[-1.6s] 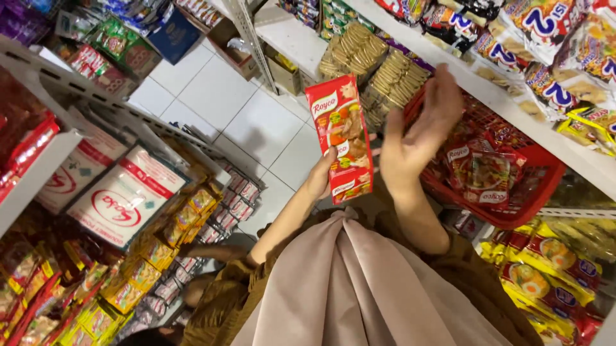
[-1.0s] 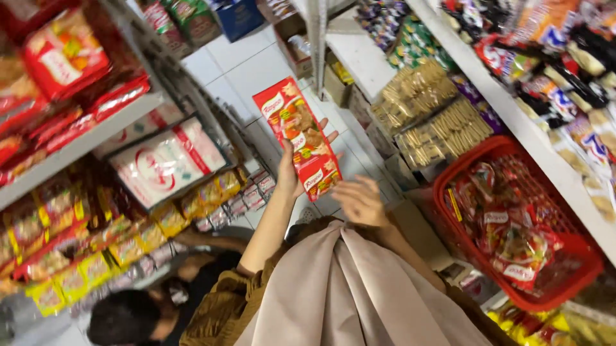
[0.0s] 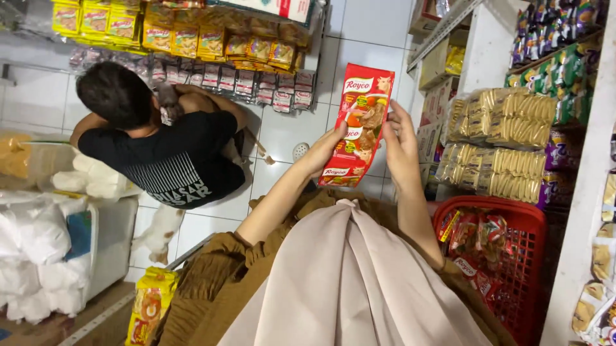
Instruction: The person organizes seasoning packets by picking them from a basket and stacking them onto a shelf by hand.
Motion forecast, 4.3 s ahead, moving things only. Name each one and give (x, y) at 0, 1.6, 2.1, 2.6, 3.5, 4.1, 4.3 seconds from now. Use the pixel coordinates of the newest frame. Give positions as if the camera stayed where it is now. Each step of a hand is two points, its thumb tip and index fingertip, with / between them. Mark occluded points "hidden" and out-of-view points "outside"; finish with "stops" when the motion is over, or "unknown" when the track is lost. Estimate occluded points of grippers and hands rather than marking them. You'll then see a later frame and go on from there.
left hand: (343, 120)/(364, 123) outside unknown

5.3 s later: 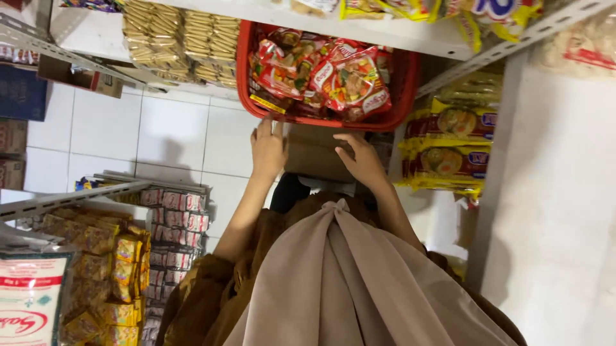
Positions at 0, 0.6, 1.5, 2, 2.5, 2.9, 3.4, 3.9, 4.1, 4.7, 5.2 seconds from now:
red Royco seasoning sachet strip: hidden hidden hidden hidden (334, 121) (326, 94) (362, 107) (314, 111) (308, 127) (179, 268) outside
left hand: (286, 138)/(282, 115) (265, 101)/(273, 93) (265, 100)/(270, 89) (299, 108)/(307, 100) (313, 87)/(332, 117) (316, 80)/(309, 66) (316, 99)/(319, 93) (299, 100)/(327, 97) (291, 126)/(315, 116) (147, 298)/(150, 265) outside
right hand: (337, 146)/(336, 132) (288, 116)/(293, 102) (313, 95)/(322, 97) (325, 87)/(322, 85) (347, 124)/(343, 114) (331, 110)/(344, 105) (362, 111)/(365, 105) (322, 151)/(331, 137) (299, 146)/(317, 110) (240, 260)/(215, 250) outside

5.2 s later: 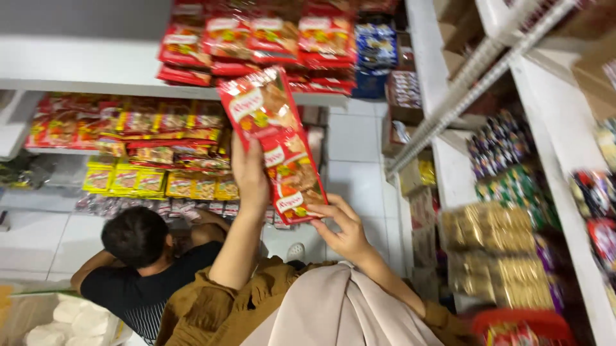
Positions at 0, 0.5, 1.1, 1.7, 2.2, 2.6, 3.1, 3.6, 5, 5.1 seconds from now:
red Royco seasoning sachet strip: (274, 145) outside outside hidden hidden hidden hidden hidden hidden hidden
red Royco seasoning sachet strip: hidden hidden hidden hidden (554, 304) (545, 296) (509, 290) (464, 218) outside outside
left hand: (253, 141)/(250, 119) outside outside (407, 195)/(417, 196) (492, 304)/(502, 300) (488, 303)/(495, 298) (515, 271)/(526, 285) (444, 211)/(468, 222) outside outside
right hand: (315, 222)/(314, 204) (46, 75)/(5, 4) (135, 78)/(113, 34) (412, 229)/(416, 217) (503, 308)/(527, 309) (508, 291)/(526, 300) (482, 306)/(517, 297) (440, 237)/(472, 210) (1, 61)/outside outside

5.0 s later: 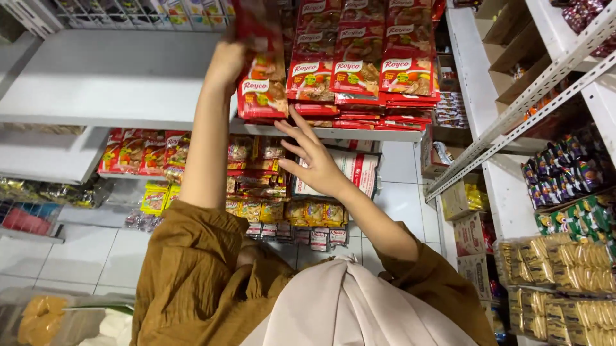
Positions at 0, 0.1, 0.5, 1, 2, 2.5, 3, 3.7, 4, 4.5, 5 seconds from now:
red Royco seasoning sachet strip: (261, 56) (262, 48) (326, 84) stops
left hand: (250, 36)/(253, 25) (252, 43)/(248, 25) (241, 84)/(239, 85) (497, 292)/(513, 289) outside outside outside outside outside outside outside
right hand: (279, 162)/(277, 122) (275, 153)/(271, 115) (312, 212)/(306, 185) (498, 310)/(496, 290) outside outside outside outside outside outside outside

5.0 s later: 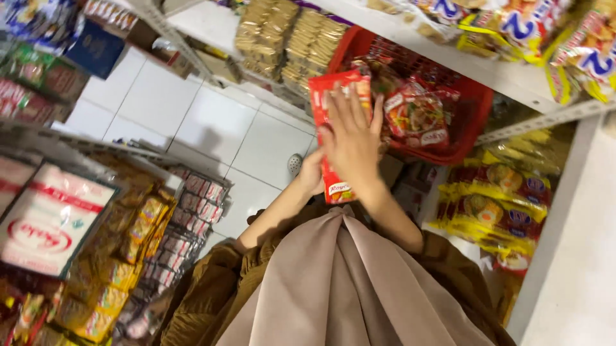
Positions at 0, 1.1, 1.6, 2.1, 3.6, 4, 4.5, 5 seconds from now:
red Royco seasoning sachet strip: (340, 135) outside outside outside hidden hidden hidden hidden
red Royco seasoning sachet strip: hidden hidden hidden hidden (319, 201) (324, 197) (314, 222) (317, 220)
left hand: (327, 141)/(349, 133) outside unknown
right hand: (321, 128)/(329, 94) (78, 330)/(47, 309) outside outside (321, 206)/(335, 201) (333, 211)/(335, 202) (350, 214)/(349, 210) (320, 229)/(320, 218)

